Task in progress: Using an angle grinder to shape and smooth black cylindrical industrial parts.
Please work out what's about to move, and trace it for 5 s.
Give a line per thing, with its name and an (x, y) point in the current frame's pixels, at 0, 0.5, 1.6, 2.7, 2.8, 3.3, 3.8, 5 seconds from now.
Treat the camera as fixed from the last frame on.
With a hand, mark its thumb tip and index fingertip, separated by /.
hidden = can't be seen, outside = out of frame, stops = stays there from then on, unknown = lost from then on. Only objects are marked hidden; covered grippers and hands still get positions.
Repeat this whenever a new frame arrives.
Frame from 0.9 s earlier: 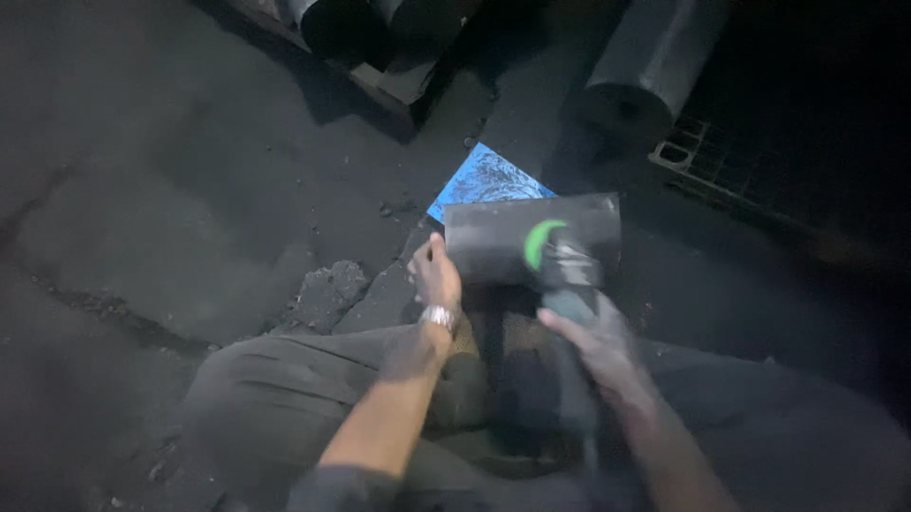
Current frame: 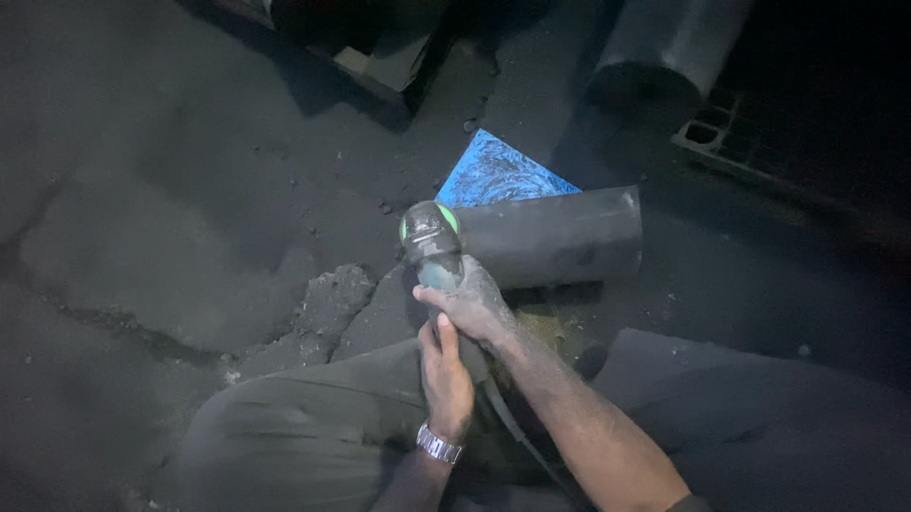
angle grinder with green disc: (438, 273) (541, 251) (588, 252) (769, 319) (747, 307) (722, 310) (744, 315) (741, 326)
black hollow cylinder: (544, 239) (544, 239) (544, 239) (497, 224) (493, 217) (502, 214) (493, 210) (459, 211)
left hand: (441, 320)/(444, 313) (532, 296)/(515, 287) (589, 305)/(560, 291) (425, 234)/(402, 237) (424, 229)/(409, 233) (423, 210)/(420, 220) (529, 246)/(521, 209) (537, 270)/(531, 263)
right hand: (418, 292)/(444, 270) (516, 255)/(523, 252) (570, 260)/(580, 253) (759, 311)/(751, 294) (743, 304)/(727, 289) (717, 299)/(704, 294) (734, 309)/(717, 303) (728, 325)/(714, 315)

